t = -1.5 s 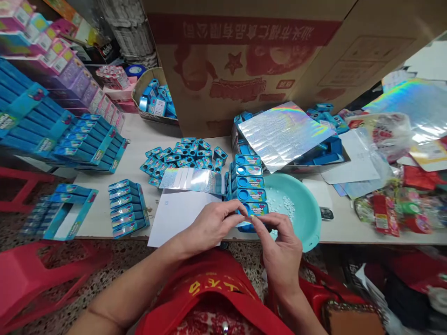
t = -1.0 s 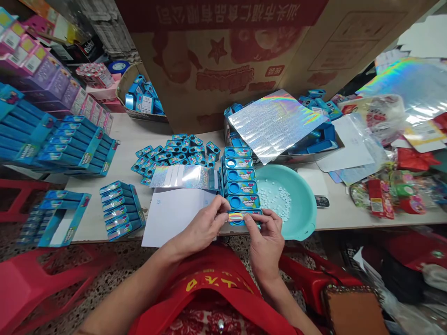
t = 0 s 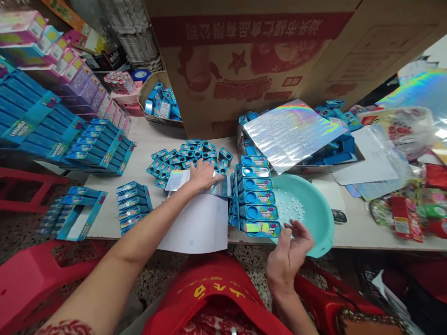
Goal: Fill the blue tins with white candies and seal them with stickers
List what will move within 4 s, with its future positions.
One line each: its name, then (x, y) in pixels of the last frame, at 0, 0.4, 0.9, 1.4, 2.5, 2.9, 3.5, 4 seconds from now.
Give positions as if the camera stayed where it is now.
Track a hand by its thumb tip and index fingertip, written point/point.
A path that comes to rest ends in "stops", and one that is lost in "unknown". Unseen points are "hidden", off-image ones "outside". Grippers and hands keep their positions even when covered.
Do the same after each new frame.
holographic sticker strip: hidden hidden hidden (228, 189) (252, 209) stops
left hand: (221, 177)/(216, 171) (212, 169)/(213, 174) (212, 169)/(214, 173) (213, 171)/(215, 174) (235, 221)/(241, 207) (216, 176)/(214, 167) (207, 166)/(207, 173) (208, 169)/(208, 176)
right hand: (285, 227)/(295, 222) (232, 183)/(230, 166) (222, 192)/(217, 171) (239, 183)/(242, 187) (267, 207)/(277, 203) (275, 207)/(289, 200) (214, 184)/(213, 167) (224, 185)/(229, 189)

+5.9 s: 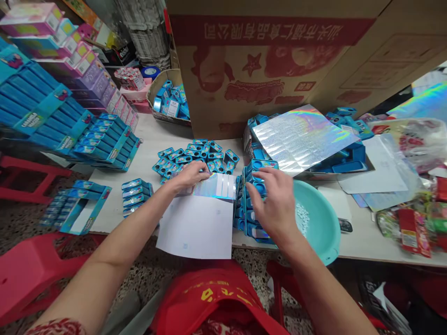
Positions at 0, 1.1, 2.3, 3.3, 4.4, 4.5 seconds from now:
holographic sticker strip: hidden (219, 175) (259, 187) hidden hidden hidden
left hand: (209, 173)/(207, 175) (211, 168)/(211, 172) (252, 185)/(253, 184) (204, 174)/(202, 173) (205, 166)/(206, 171) (204, 166)/(206, 171)
right hand: (249, 183)/(252, 174) (216, 189)/(221, 180) (272, 185)/(272, 189) (255, 174)/(257, 167) (211, 191)/(211, 180) (215, 188)/(216, 184)

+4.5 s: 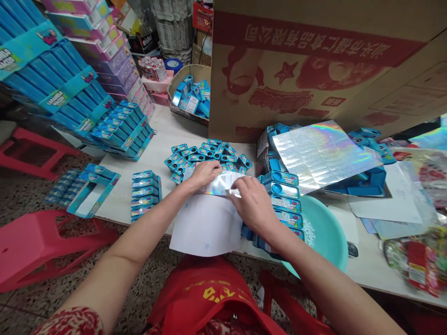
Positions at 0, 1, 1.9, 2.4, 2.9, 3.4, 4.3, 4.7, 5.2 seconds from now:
folded holographic sticker sheet: (208, 213) (223, 211) (223, 211) (212, 215) (205, 218) (213, 216) stops
row of six blue tins: (285, 207) (285, 207) (285, 207) (285, 207) (285, 207) (285, 207) (285, 207) (291, 223) (213, 214)
holographic sticker strip: (234, 193) (282, 187) (281, 187) (282, 189) (282, 189) (282, 189) (282, 189) hidden hidden
holographic sticker strip: hidden hidden hidden hidden (223, 187) (257, 189) (279, 175) hidden hidden
left hand: (221, 169)/(221, 173) (271, 183)/(273, 181) (262, 205)/(269, 192) (220, 171)/(217, 176) (217, 171)/(218, 176) (256, 192)/(253, 197) (273, 174)/(268, 167) (286, 197)/(263, 182) (191, 196)/(190, 164)
right hand: (232, 194)/(233, 189) (292, 188)/(290, 188) (288, 185)/(298, 184) (242, 177)/(239, 167) (224, 192)/(223, 186) (264, 185)/(265, 191) (287, 172)/(295, 171) (324, 204)/(297, 185) (229, 191)/(228, 161)

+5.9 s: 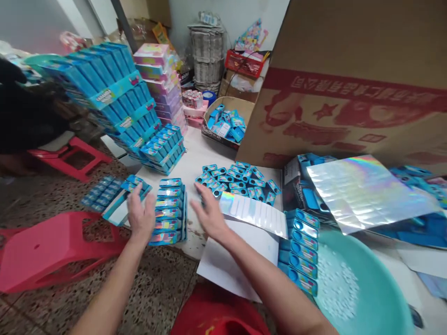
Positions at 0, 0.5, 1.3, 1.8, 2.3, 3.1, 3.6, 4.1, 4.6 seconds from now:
folded holographic sticker sheet: (244, 242) (243, 244) (243, 244) (242, 241) (242, 241) (242, 241) (238, 244) (237, 246) (237, 247)
holographic sticker strip: hidden hidden (256, 207) (301, 219) (303, 211) (307, 215) stops
left hand: (160, 193)/(153, 183) (247, 195)/(246, 198) (246, 195)/(247, 200) (299, 221)/(296, 221) (297, 207)/(301, 205) (287, 208)/(287, 208) (231, 192)/(227, 196) unknown
right hand: (194, 199)/(197, 184) (248, 205)/(250, 195) (257, 207)/(255, 205) (310, 216)/(310, 219) (314, 213)/(312, 213) (324, 215)/(323, 210) (231, 197)/(233, 187) (235, 199)/(232, 193) (234, 205)/(233, 204)

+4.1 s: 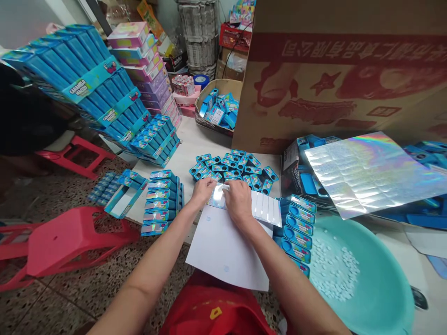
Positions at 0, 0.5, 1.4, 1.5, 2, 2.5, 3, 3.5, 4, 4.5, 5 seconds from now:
folded holographic sticker sheet: (230, 234) (230, 235) (236, 241) (236, 241) (236, 241) (232, 242) (228, 246) (226, 244) (238, 230) (228, 218) (228, 218)
holographic sticker strip: (223, 187) (222, 194) (301, 206) (299, 207) (297, 208) hidden hidden hidden hidden hidden hidden
holographic sticker strip: hidden hidden hidden hidden hidden hidden hidden (213, 193) (319, 238) (312, 225) (341, 238)
right hand: (224, 188)/(222, 182) (222, 195)/(222, 194) (309, 208)/(308, 210) (308, 207)/(307, 210) (308, 209)/(317, 209) (312, 206)/(319, 203) (213, 191)/(211, 183) (216, 192)/(213, 193) (338, 242)/(342, 241) (324, 229)/(319, 229) (344, 240)/(338, 237)

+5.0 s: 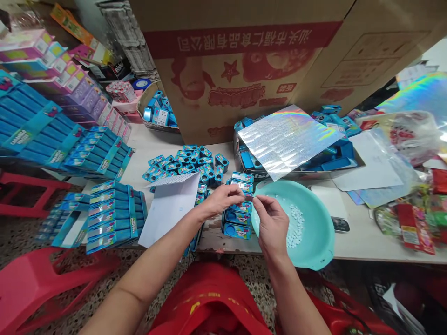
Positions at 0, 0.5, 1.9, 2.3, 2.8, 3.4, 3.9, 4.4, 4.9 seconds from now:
folded holographic sticker sheet: (170, 209) (170, 209) (173, 216) (159, 184) (175, 225) (181, 235) (152, 243) outside outside
holographic sticker strip: (248, 197) (236, 193) (235, 199) hidden hidden hidden hidden hidden hidden
left hand: (245, 199)/(244, 201) (227, 191)/(232, 187) (154, 181)/(152, 181) (77, 159)/(117, 162) (136, 230)/(138, 218) (156, 206)/(153, 208) (76, 253)/(67, 243) outside outside
right hand: (254, 198)/(255, 198) (244, 192)/(243, 192) (191, 184)/(196, 185) (197, 177)/(200, 174) (212, 234)/(210, 224) (199, 235)/(207, 215) (190, 225)/(205, 200) outside/(152, 309) outside

